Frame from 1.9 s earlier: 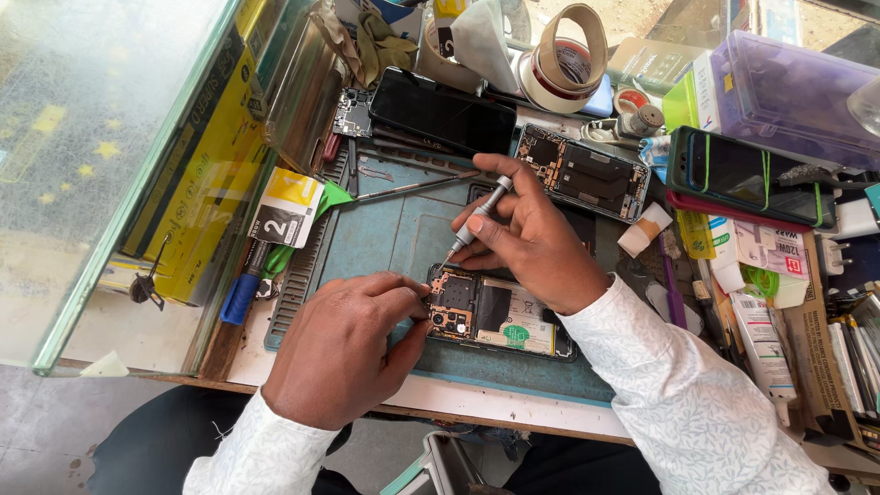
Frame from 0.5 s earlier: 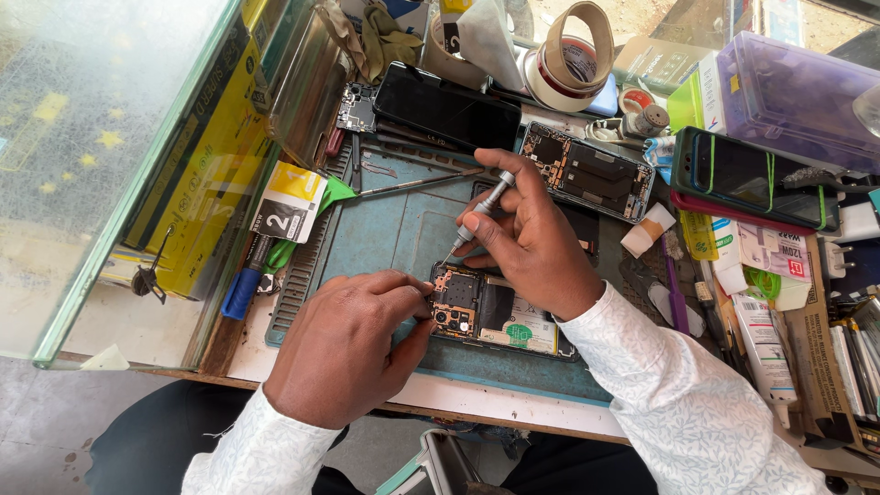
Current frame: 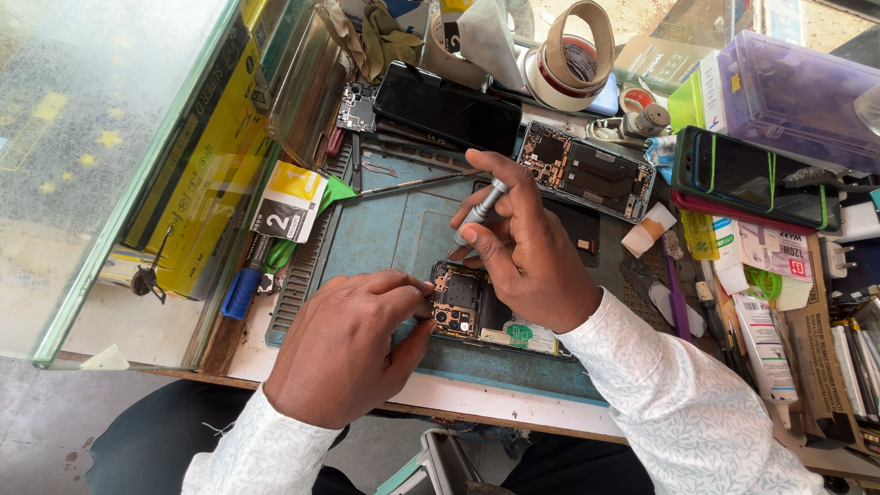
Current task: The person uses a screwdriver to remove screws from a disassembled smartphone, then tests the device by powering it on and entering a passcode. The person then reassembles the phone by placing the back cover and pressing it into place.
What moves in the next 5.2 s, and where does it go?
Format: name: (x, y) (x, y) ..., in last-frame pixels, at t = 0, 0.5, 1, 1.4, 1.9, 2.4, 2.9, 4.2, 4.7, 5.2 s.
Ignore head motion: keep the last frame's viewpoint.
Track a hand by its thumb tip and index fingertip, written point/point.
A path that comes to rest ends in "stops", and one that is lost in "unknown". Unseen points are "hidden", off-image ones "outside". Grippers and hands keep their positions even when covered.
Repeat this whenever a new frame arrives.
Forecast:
silver precision screwdriver: (476, 217) (455, 250) (462, 237) (468, 233) (463, 232) (465, 226) (463, 241) (502, 232) stops
left hand: (423, 329)/(420, 320) (425, 329)/(421, 318) (423, 326)/(417, 320) (425, 329)/(419, 321) (428, 328)/(422, 322) (430, 331)/(423, 324) (431, 332)/(427, 325) (441, 307)/(428, 305) (440, 302)/(434, 295) (441, 303)/(435, 301)
right hand: (464, 231)/(476, 152) (449, 265)/(426, 212) (446, 259)/(442, 190) (445, 253)/(440, 185) (454, 255)/(443, 184) (463, 252)/(453, 172) (452, 270)/(441, 192) (503, 244)/(514, 161) (506, 250)/(512, 169) (501, 256)/(499, 172)

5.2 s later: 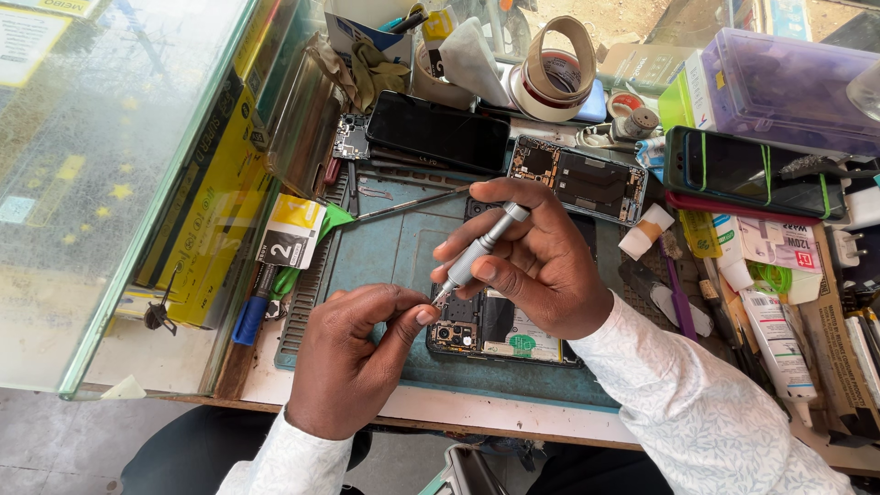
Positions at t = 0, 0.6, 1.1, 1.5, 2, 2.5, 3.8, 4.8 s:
silver precision screwdriver: (480, 247) (457, 289) (447, 298) (448, 299) (450, 296) (449, 287) (449, 293) (444, 304)
left hand: (434, 314)/(429, 313) (410, 324)/(410, 304) (416, 333)/(408, 304) stops
right hand: (484, 266)/(478, 188) (442, 324)/(425, 259) (433, 336)/(410, 273) (434, 336)/(412, 277) (435, 333)/(416, 269) (436, 317)/(418, 260) (432, 327)/(416, 269) (421, 339)/(408, 280)

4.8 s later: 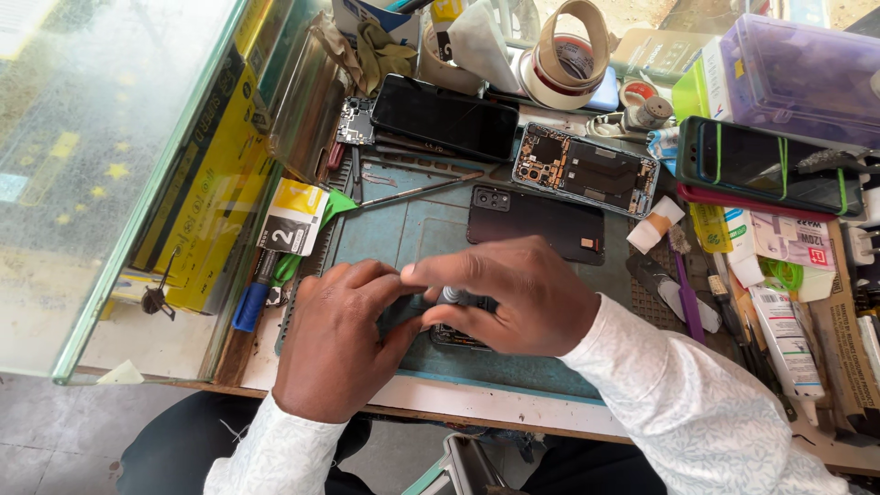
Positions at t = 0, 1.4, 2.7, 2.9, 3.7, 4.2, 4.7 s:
silver precision screwdriver: (451, 294) (453, 291) (449, 297) (455, 290) (562, 184) (557, 188) (542, 188)
left hand: (419, 323)/(414, 293) (419, 323)/(413, 296) (418, 318)/(413, 299) (419, 322)/(419, 294) (443, 321)/(430, 290) (444, 321)/(431, 288) (446, 317)/(436, 281)
right hand: (426, 330)/(414, 269) (457, 315)/(418, 272) (440, 329)/(426, 282) (446, 327)/(425, 268) (547, 211)/(543, 131) (545, 216)/(538, 144) (524, 210)/(537, 122)

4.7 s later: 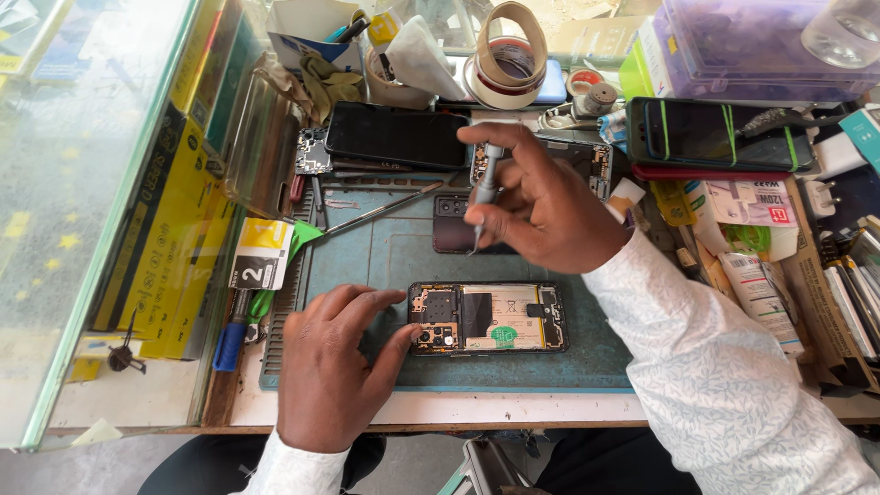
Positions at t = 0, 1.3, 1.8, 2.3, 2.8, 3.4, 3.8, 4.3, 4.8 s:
silver precision screwdriver: (485, 193) (430, 249) (429, 251) (430, 249) (445, 227) (437, 242) stops
left hand: (414, 331)/(399, 298) (416, 327)/(413, 313) (415, 320)/(413, 310) (416, 319)/(414, 310) (420, 318)/(421, 302) (419, 322)/(411, 304) (409, 314)/(409, 303) (403, 315)/(406, 305) (399, 306)/(404, 301)
right hand: (473, 216)/(469, 131) (425, 286)/(405, 199) (422, 282)/(404, 201) (422, 283)/(404, 201) (438, 256)/(426, 175) (430, 271)/(430, 194) (426, 275)/(433, 199) (426, 276)/(431, 200) (434, 266)/(440, 186)

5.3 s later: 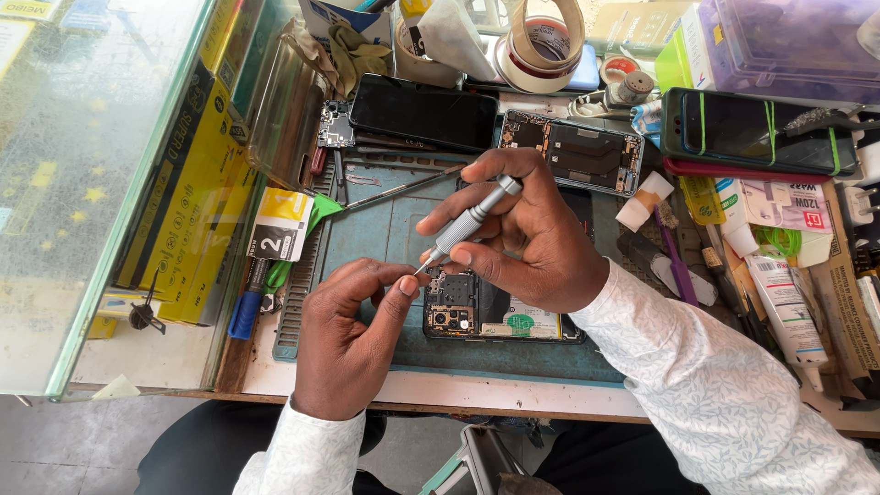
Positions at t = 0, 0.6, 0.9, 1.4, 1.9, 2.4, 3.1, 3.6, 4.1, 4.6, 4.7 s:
silver precision screwdriver: (465, 224) (463, 225) (466, 226) (462, 233) (485, 230) (478, 235) (476, 236) (479, 234) (473, 240) (478, 232) (477, 233)
left hand: (416, 283)/(423, 281) (409, 278)/(422, 282) (416, 280)/(424, 285) (420, 286)/(427, 288) (428, 302)/(429, 282) (425, 301)/(429, 287) (432, 306)/(436, 288) (438, 303)/(441, 291) (439, 303)/(438, 296) (399, 268)/(391, 276) (412, 276)/(398, 281)
right hand: (466, 251)/(472, 173) (465, 252)/(469, 179) (462, 255)/(466, 177) (452, 265)/(451, 176) (485, 257)/(452, 189) (476, 267)/(440, 206) (463, 265)/(430, 216) (469, 264)/(445, 213) (467, 266)/(435, 215) (461, 268)/(445, 210) (461, 269)/(440, 205)

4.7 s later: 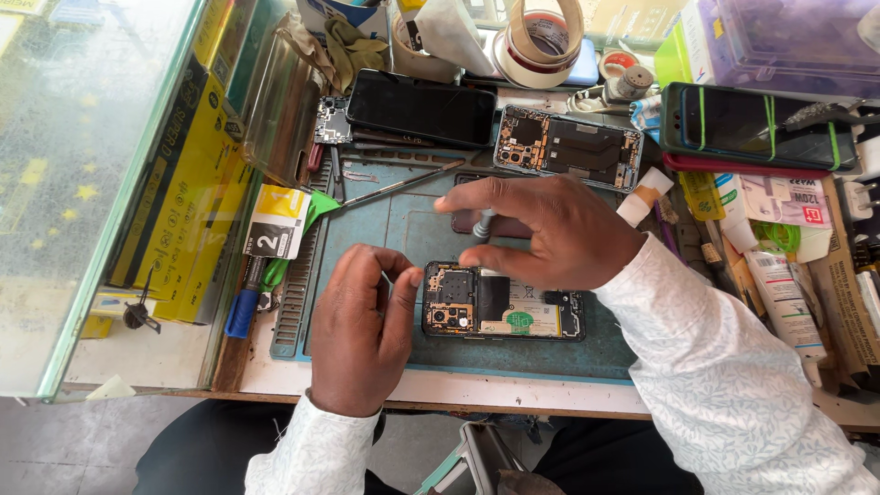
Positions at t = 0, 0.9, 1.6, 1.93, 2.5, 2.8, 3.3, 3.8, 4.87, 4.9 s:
silver precision screwdriver: (481, 228) (476, 237) (486, 233) (495, 218) (483, 231) (481, 232) (475, 230) (493, 211) (448, 287) (447, 287)
left hand: (415, 272)/(401, 277) (431, 293)/(431, 277) (437, 295)/(431, 275) (436, 299)/(431, 266) (434, 298)/(438, 263) (435, 298)/(438, 266) (424, 291)/(428, 256) (438, 286)/(440, 266) (397, 281)/(396, 272) (397, 281)/(395, 272)
right hand: (464, 265)/(444, 200) (472, 272)/(440, 208) (473, 271)/(449, 205) (482, 250)/(464, 182) (473, 259)/(463, 183) (469, 263)/(460, 188) (473, 257)/(461, 186) (495, 235)/(484, 157) (439, 320)/(406, 264) (439, 321)/(405, 265)

